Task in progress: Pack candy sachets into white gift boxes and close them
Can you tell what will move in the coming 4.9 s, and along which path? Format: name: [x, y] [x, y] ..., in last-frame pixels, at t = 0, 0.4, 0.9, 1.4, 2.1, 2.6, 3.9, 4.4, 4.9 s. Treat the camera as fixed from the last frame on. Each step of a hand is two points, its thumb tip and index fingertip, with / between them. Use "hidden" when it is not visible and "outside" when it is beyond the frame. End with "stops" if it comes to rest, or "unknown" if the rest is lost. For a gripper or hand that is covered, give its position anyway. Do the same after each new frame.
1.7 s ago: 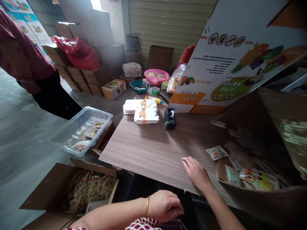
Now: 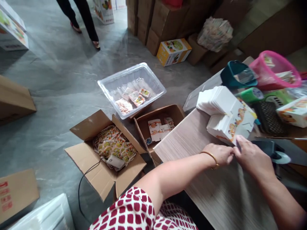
white gift box with orange print: [236, 121] [237, 121] [251, 125] [221, 159] [260, 193] outside [265, 201] [294, 223] outside
left hand: [234, 156]/[231, 157] [233, 155]/[233, 156] [244, 158]/[236, 155] [243, 167]/[223, 158] [280, 197]/[243, 182] outside/[300, 206] unknown

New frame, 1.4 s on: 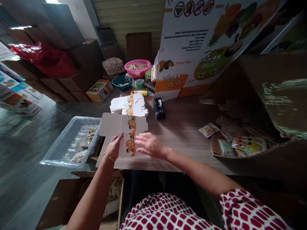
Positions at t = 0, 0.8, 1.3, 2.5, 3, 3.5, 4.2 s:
white gift box with orange print: [125, 134] [143, 134] [162, 124] [158, 132] [161, 132] [163, 141] [157, 141]
left hand: [123, 131]/[125, 133] [135, 131]/[137, 136] [164, 143]/[150, 125] unknown
right hand: [137, 150]/[134, 143] [168, 144]/[161, 146] [171, 142]/[162, 139] [169, 131]/[169, 125] [173, 137]/[177, 123] [182, 145]/[174, 133] [169, 135]/[169, 123]

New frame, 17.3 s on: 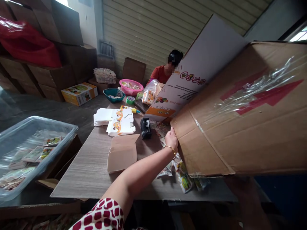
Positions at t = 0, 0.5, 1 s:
large brown cardboard box with red arrows: [245, 115] [244, 103] [224, 114]
left hand: [173, 126]/[177, 132] [168, 119]/[172, 123] [161, 119]/[165, 123]

